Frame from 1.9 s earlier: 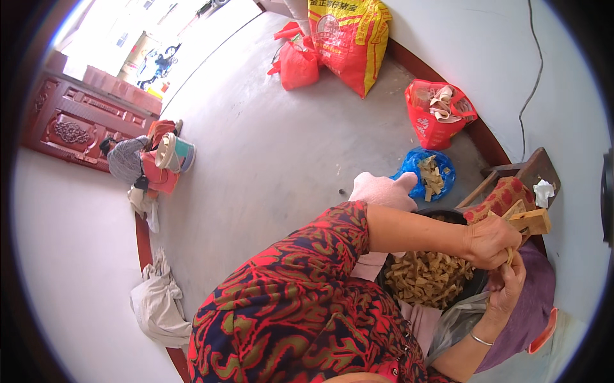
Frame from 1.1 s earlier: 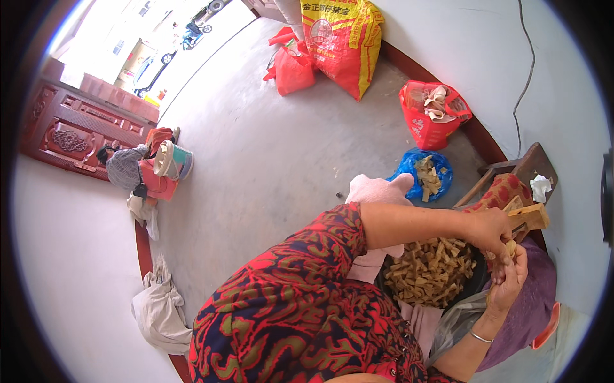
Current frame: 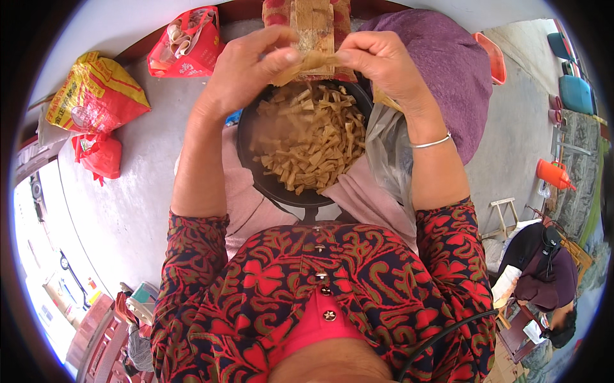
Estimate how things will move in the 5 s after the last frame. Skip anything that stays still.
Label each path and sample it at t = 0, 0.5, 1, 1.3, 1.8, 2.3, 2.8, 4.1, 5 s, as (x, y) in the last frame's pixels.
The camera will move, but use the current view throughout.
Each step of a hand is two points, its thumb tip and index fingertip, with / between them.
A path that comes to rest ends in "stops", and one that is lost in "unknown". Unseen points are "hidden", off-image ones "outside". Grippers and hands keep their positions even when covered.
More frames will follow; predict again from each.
long tan tofu skin strip: (315, 62) (318, 40) (333, 32) (290, 37) (282, 66) (248, 104) hidden (315, 50) (314, 48)
left hand: (300, 53)/(295, 47) (302, 47)/(293, 45) (292, 37)/(285, 31) (306, 34)/(317, 41) (145, 23)/(189, 26) (272, 95)/(281, 18) (298, 40)/(321, 8) (312, 59)/(307, 62) (282, 39)/(262, 71)
right hand: (336, 56)/(341, 66) (333, 36)/(337, 43) (336, 22)/(339, 26) (303, 36)/(293, 49) (306, 57)/(317, 69) (368, 38)/(333, 54) (305, 36)/(303, 34) (322, 44)/(313, 47) (340, 50)/(343, 60)

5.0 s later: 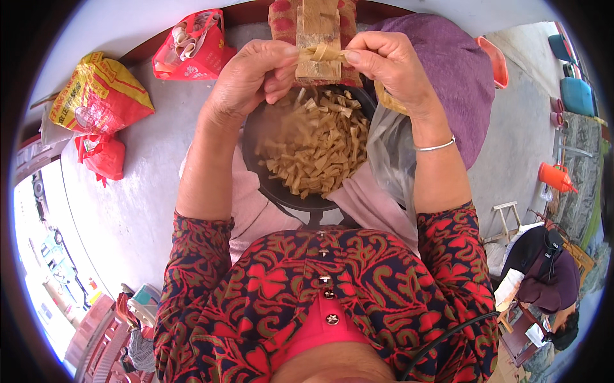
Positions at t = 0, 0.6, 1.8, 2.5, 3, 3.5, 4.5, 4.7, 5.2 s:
long tan tofu skin strip: (322, 54) (327, 82) (293, 58) (287, 57) (318, 78) (311, 78) (338, 58) (324, 58) (326, 87)
left hand: (292, 44)/(271, 75) (322, 95)/(311, 93) (254, 18)/(293, 39) (323, 30)/(315, 8) (295, 64)/(305, 61) (295, 61)/(297, 62) (266, 56)/(245, 91) (281, 50)/(271, 81) (317, 97)/(308, 103)
right hand: (348, 56)/(350, 65) (337, 78)/(346, 82) (301, 63)/(292, 66) (304, 71)/(303, 55) (321, 65)/(335, 84) (322, 77)/(311, 71) (372, 54)/(370, 60) (346, 59)/(348, 68) (339, 76)/(348, 81)

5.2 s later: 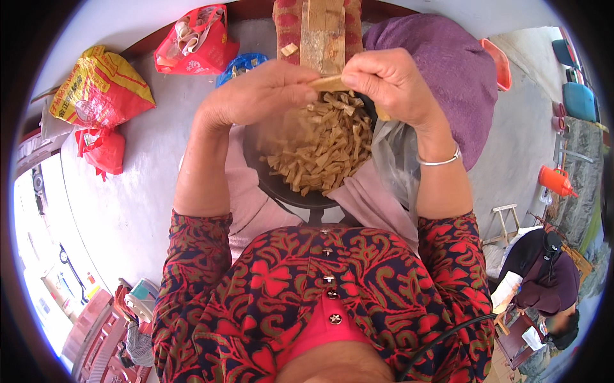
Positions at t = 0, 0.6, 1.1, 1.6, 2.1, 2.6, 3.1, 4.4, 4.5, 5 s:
long tan tofu skin strip: (330, 83) (326, 24) (309, 55) (311, 46) (336, 56) (344, 48) (342, 48) (337, 73) (334, 76) (327, 39)
left hand: (320, 93)/(311, 100) (307, 29)/(300, 22) (296, 25)/(326, 40) (263, 37)/(291, 12) (322, 61)/(320, 46) (319, 52)/(322, 49) (339, 70)/(327, 68) (332, 82)/(324, 69) (317, 88)/(309, 90) (310, 43)/(300, 40)
right hand: (344, 73)/(352, 78) (340, 23)/(347, 28) (310, 45)/(313, 66) (307, 67)/(300, 54) (344, 42)/(331, 55) (342, 55)/(339, 48) (352, 49)/(341, 48) (338, 68)/(344, 75) (348, 67)/(355, 74) (339, 37)/(347, 46)

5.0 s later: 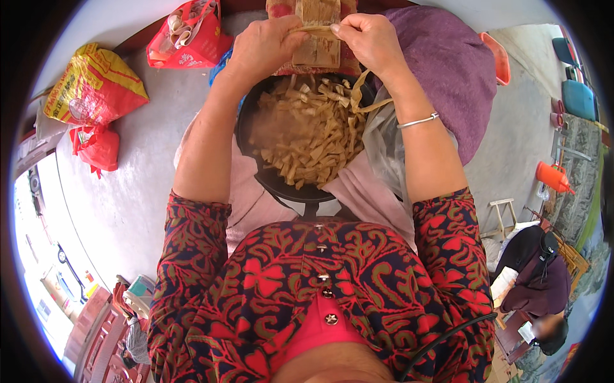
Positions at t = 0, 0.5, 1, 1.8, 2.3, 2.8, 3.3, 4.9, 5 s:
long tan tofu skin strip: (321, 31) (307, 45) (272, 48) (321, 64) (320, 54) (333, 52) (335, 47) hidden (412, 90)
left hand: (304, 34)/(293, 31) (328, 40)/(330, 58) (177, 11)/(217, 16) (293, 46)/(307, 45) (302, 43)/(300, 46) (311, 41)/(300, 64) (304, 46)/(296, 34) (346, 124)/(347, 118) (352, 129)/(347, 122)
right hand: (334, 29)/(342, 37) (315, 32)/(307, 50) (302, 53)/(289, 69) (324, 46)/(325, 66) (333, 46)/(322, 48) (338, 35)/(331, 47) (354, 45)/(353, 52) unknown

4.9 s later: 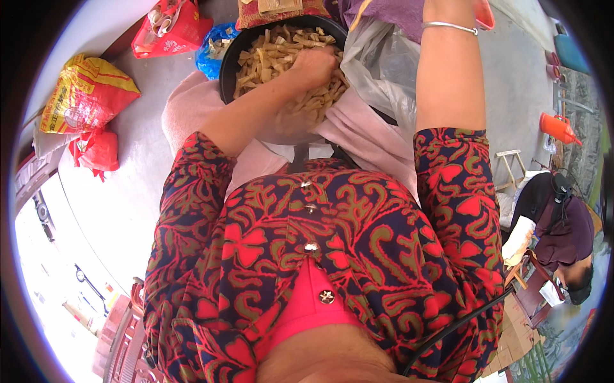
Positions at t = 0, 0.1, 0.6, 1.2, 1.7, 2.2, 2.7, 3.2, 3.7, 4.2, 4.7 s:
long tan tofu skin strip: hidden (373, 11) (292, 163) (317, 183) (372, 104) (341, 105) (331, 103) (327, 102) (326, 134) (329, 109) (320, 98)
left hand: (328, 70)/(328, 65) (333, 71)/(328, 66) (290, 146)/(304, 149) (296, 176)/(282, 192) (287, 96)/(288, 112) (299, 76)/(291, 72) (303, 66)/(297, 61) (313, 118)/(312, 108) (317, 161)/(307, 152) (291, 91)/(285, 89) (312, 109)/(318, 96)

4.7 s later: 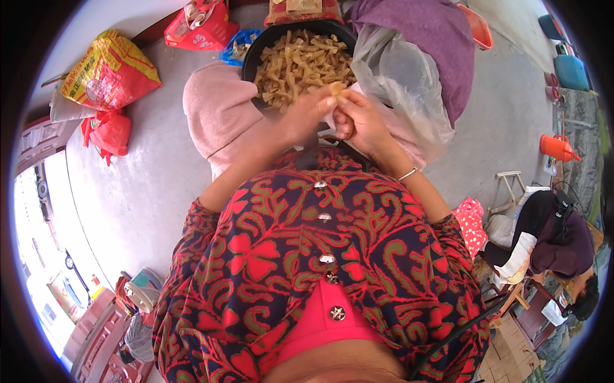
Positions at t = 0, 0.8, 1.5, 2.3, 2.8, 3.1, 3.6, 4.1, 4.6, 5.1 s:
long tan tofu skin strip: (338, 90) outside outside outside outside outside outside outside outside outside
left hand: (330, 97)/(334, 92) outside outside outside outside outside outside (322, 3)/(320, 3) outside/(326, 9) outside
right hand: (338, 97)/(338, 104) outside outside outside outside outside outside outside outside outside

